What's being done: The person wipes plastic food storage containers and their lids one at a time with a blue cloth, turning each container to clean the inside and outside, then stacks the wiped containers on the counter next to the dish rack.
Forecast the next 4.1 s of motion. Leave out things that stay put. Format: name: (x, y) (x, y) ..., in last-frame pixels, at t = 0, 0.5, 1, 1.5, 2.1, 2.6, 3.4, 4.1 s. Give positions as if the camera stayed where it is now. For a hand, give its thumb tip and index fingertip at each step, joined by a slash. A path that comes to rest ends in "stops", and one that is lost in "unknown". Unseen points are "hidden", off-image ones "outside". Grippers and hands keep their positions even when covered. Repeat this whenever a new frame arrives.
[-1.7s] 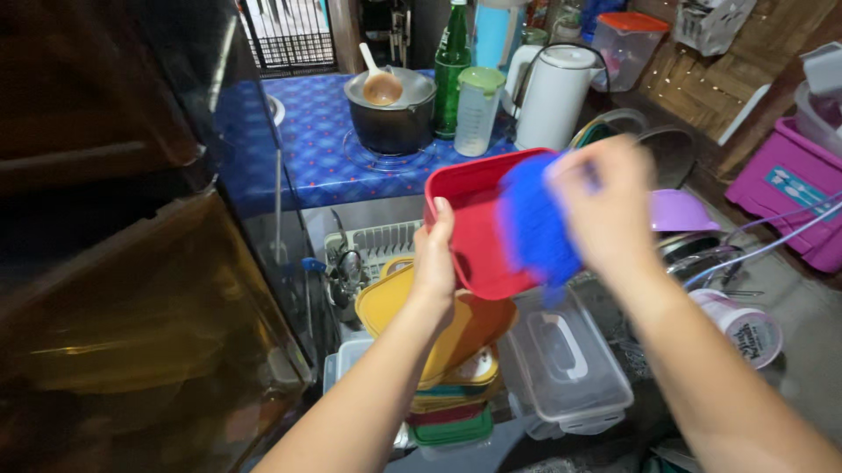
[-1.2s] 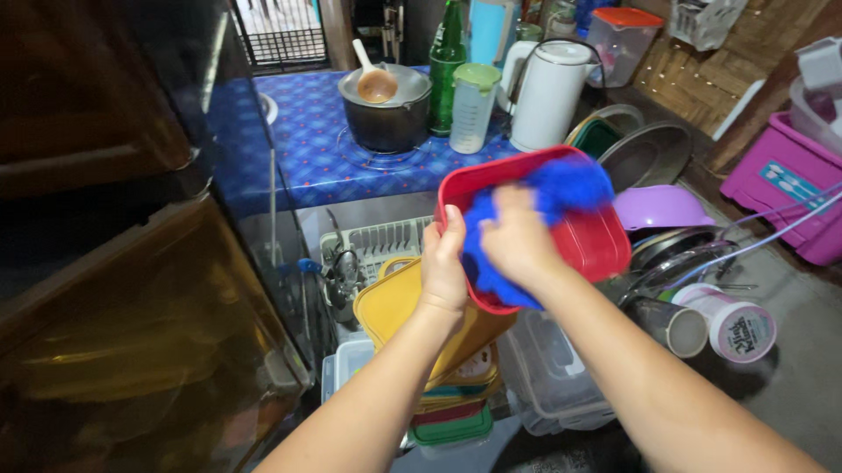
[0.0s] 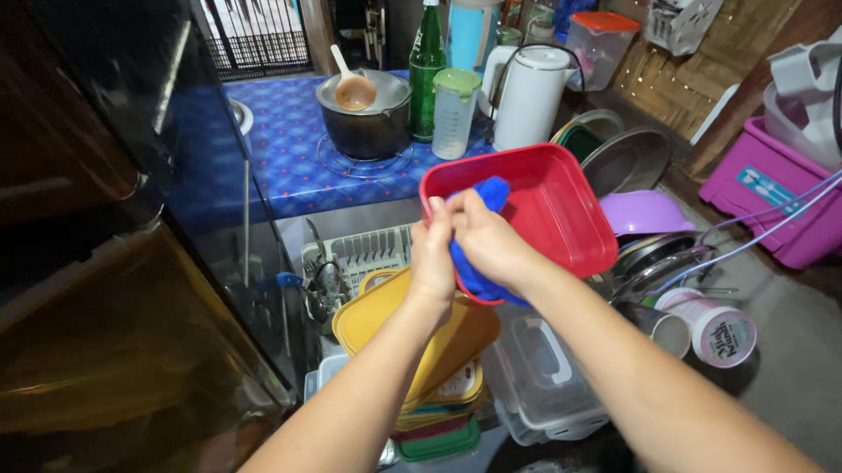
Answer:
red plastic container: (522, 221) (495, 210) (483, 226) (488, 225) (490, 225) (492, 230) (468, 207) (505, 172)
blue cloth: (482, 243) (500, 229) (497, 265) (530, 267) (527, 320) (551, 305) (511, 256) (529, 300)
left hand: (433, 198)/(453, 213) (426, 179)/(431, 190) (407, 191)/(415, 202) (417, 184)/(412, 207) (418, 171)/(447, 203) (425, 167)/(459, 193) (416, 184)/(410, 203) (434, 170)/(408, 177)
right hand: (454, 219)/(448, 219) (481, 249)/(482, 253) (453, 275)/(448, 284) (468, 330)/(458, 293) (489, 339)/(488, 294) (536, 324)/(509, 286) (535, 326)/(503, 281) (531, 279)/(518, 265)

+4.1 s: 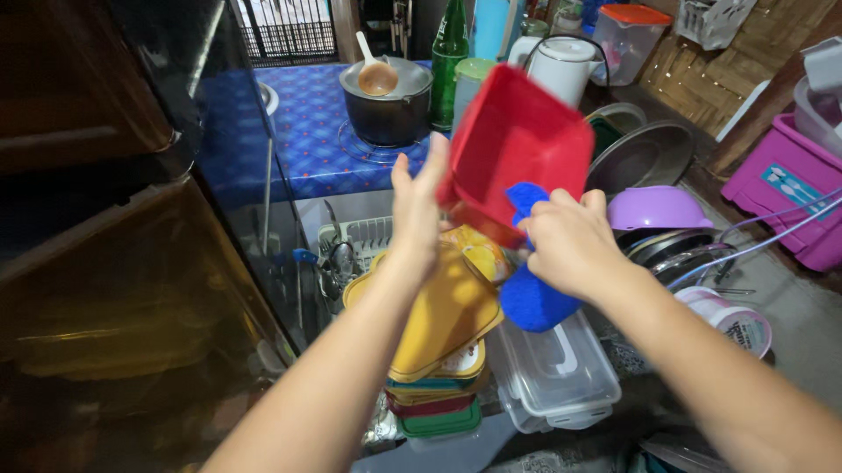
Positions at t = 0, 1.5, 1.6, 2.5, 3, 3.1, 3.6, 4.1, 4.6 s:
red plastic container: (517, 151) (461, 199) (462, 203) (468, 175) (498, 204) (510, 196) (430, 194) (537, 177) (397, 224)
blue cloth: (537, 276) (504, 247) (499, 218) (481, 206) (536, 215) (551, 233) (490, 231) (591, 233) (463, 294)
left hand: (448, 145)/(424, 157) (389, 160)/(416, 185) (389, 150)/(432, 169) (422, 169)/(408, 184) (437, 152)/(417, 169) (464, 138)/(455, 124) (513, 118)/(511, 169) (496, 92)/(490, 151) (461, 117)/(466, 176)
right hand: (539, 256)/(527, 243) (535, 276)/(493, 246) (545, 263)/(509, 244) (502, 286)/(465, 255) (535, 202)/(544, 193) (564, 170)/(566, 175) (530, 133)/(524, 150) (612, 64)/(589, 150) (492, 135)/(494, 165)

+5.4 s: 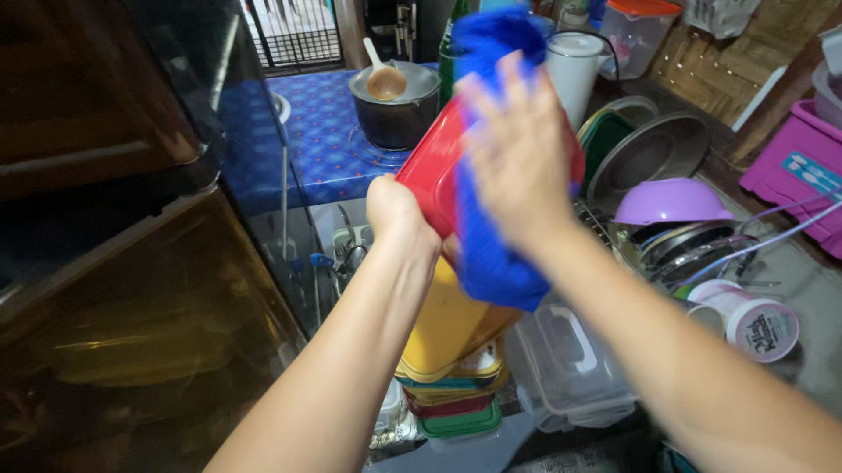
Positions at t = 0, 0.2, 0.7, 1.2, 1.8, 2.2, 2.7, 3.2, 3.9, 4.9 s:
red plastic container: (454, 164) (490, 172) (565, 154) (608, 232) (469, 200) (376, 214) (415, 216) (432, 256) (467, 287) (485, 196)
blue cloth: (495, 177) (554, 209) (608, 235) (652, 314) (597, 306) (570, 344) stops
yellow pistachio ice cream lid: (450, 319) (450, 319) (450, 319) (450, 319) (450, 319) (436, 287) (380, 146) (272, 197) (426, 219) (514, 207)
left hand: (394, 174)/(422, 161) (386, 172)/(419, 155) (453, 147)/(479, 150) (525, 159)/(488, 176) (425, 203)/(428, 210) (335, 213)/(330, 222) (378, 215)/(368, 223) (370, 237)/(398, 229) (418, 207)/(436, 230) (446, 200)/(420, 187)
right hand: (477, 141)/(480, 93) (594, 111)/(594, 108) (682, 123)/(602, 108) (677, 202)/(646, 193) (594, 245)/(600, 255) (510, 275)/(513, 284) (536, 180)/(549, 179) (520, 187)/(534, 178) (537, 226)/(519, 232) (572, 208)/(541, 170)

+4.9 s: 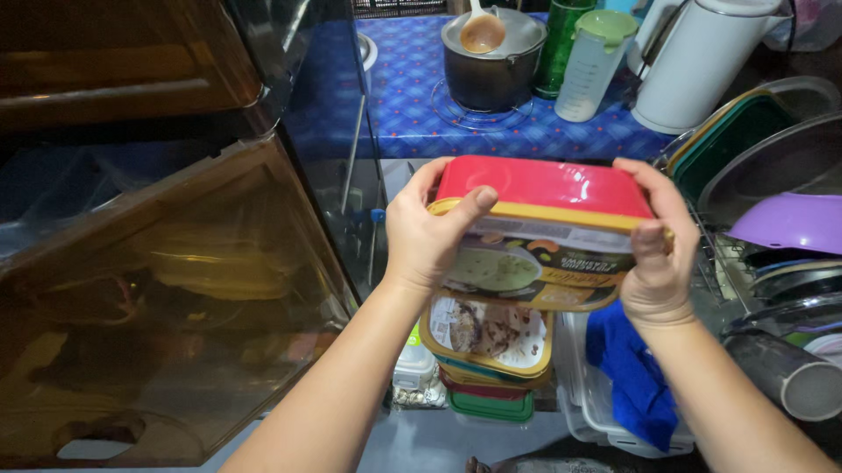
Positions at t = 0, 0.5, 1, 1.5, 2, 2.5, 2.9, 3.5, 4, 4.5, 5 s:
red plastic container: (542, 192) (539, 203) (593, 245) (620, 267) (580, 235) (572, 244) (556, 209) (562, 195) (584, 251) stops
yellow pistachio ice cream lid: (546, 256) (527, 272) (590, 169) (622, 184) (588, 194) (566, 206) (563, 200) (570, 186) (592, 209) stops
Double Dutch ice cream lid: (487, 328) (487, 328) (487, 328) (487, 328) (509, 283) (502, 277) (503, 276) (501, 270) (510, 283) (501, 277) (493, 253)
teal plastic container: (476, 369) (476, 369) (476, 369) hidden hidden hidden hidden hidden hidden (518, 356) (526, 344)
left hand: (492, 191)/(467, 169) (483, 178)/(467, 189) (475, 150)/(504, 191) (532, 174)/(540, 183) (496, 239)/(483, 230) (451, 274)/(420, 258) (461, 264)/(427, 242) (469, 266)/(437, 240) (451, 267)/(441, 271) (444, 269)/(440, 278) (441, 263)/(446, 270)
right hand: (654, 228)/(624, 167) (651, 202)/(608, 179) (732, 178)/(661, 152) (713, 248)/(687, 234) (638, 212)/(628, 216) (599, 220)/(593, 221) (538, 223)/(551, 197) (532, 232)/(533, 226) (550, 201)/(549, 203) (565, 280)/(552, 267) (564, 305)/(557, 296)

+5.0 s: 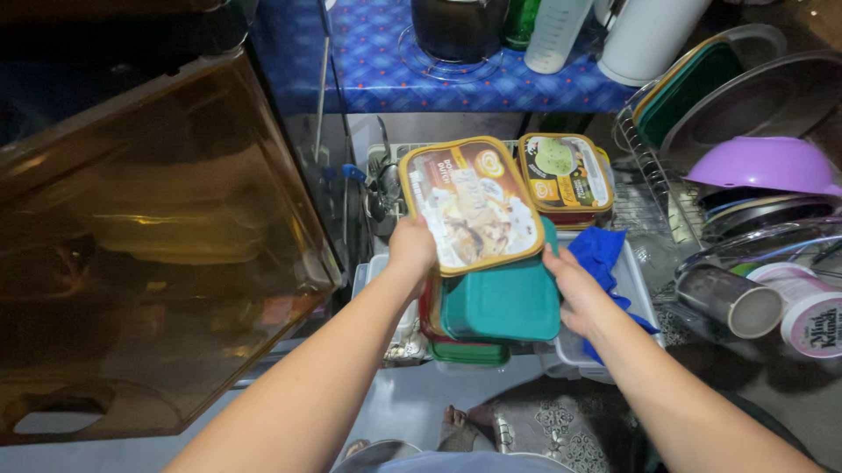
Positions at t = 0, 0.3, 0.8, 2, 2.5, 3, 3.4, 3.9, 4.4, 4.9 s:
blue cloth: (601, 273) (601, 273) (601, 273) (601, 273) (616, 267) (676, 126) (598, 130) (530, 179) (507, 203) (472, 251)
Double Dutch ice cream lid: (471, 205) (486, 183) (433, 206) (531, 284) (526, 307) stops
teal plastic container: (504, 294) (511, 277) (549, 251) (600, 225) (577, 184) (558, 146) (527, 191) (471, 211) (407, 191) (402, 215)
left hand: (421, 215)/(425, 223) (440, 191)/(451, 200) (392, 230)/(400, 237) (527, 224)/(521, 219) (498, 190)/(518, 200) (474, 142)/(500, 150) (451, 152)/(472, 163) (406, 148)/(431, 164) (422, 83)/(442, 150) (403, 117)/(429, 173)
right hand: (544, 250)/(536, 243) (566, 237)/(548, 234) (602, 253)/(566, 259) (645, 242)/(603, 245) (600, 296)/(616, 279) (633, 155)/(635, 147) (543, 87)/(577, 43) (530, 100)/(554, 60) (540, 79)/(514, 130) (489, 101)/(469, 78)

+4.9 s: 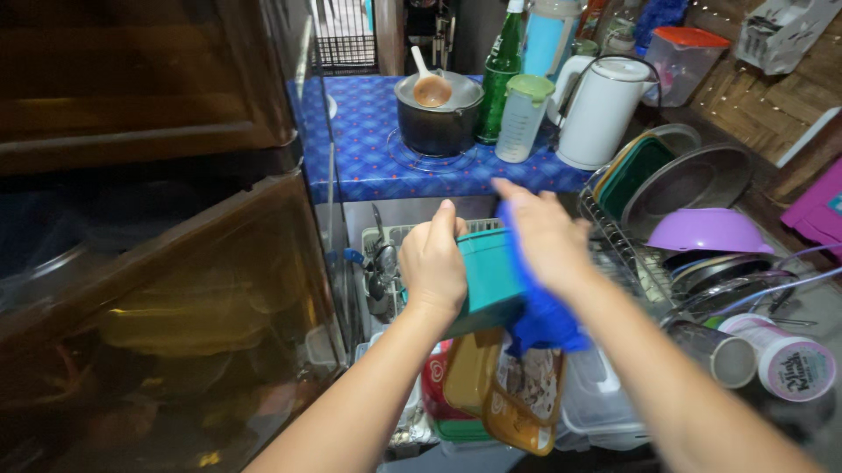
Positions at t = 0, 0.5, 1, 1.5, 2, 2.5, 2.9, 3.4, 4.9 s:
blue cloth: (537, 296) (597, 272) (599, 265) (633, 250) (584, 273) (569, 266) (586, 247) (565, 265) (559, 232)
teal plastic container: (487, 276) (508, 253) (528, 250) (540, 240) (527, 247) (513, 248) (526, 245) (499, 256) (429, 232)
left hand: (443, 209)/(460, 248) (423, 196)/(430, 240) (503, 175)/(496, 235) (465, 178)/(473, 223) (504, 163)/(500, 227) (485, 173)/(483, 226) (490, 183)/(478, 229) (461, 193)/(466, 233) (413, 239)/(455, 218)
right hand: (505, 196)/(485, 179) (588, 151)/(556, 179) (581, 148)/(557, 190) (625, 141)/(582, 188) (552, 165)/(545, 207) (527, 180)/(534, 212) (532, 154)/(537, 193) (520, 162)/(513, 204) (500, 295)/(483, 238)

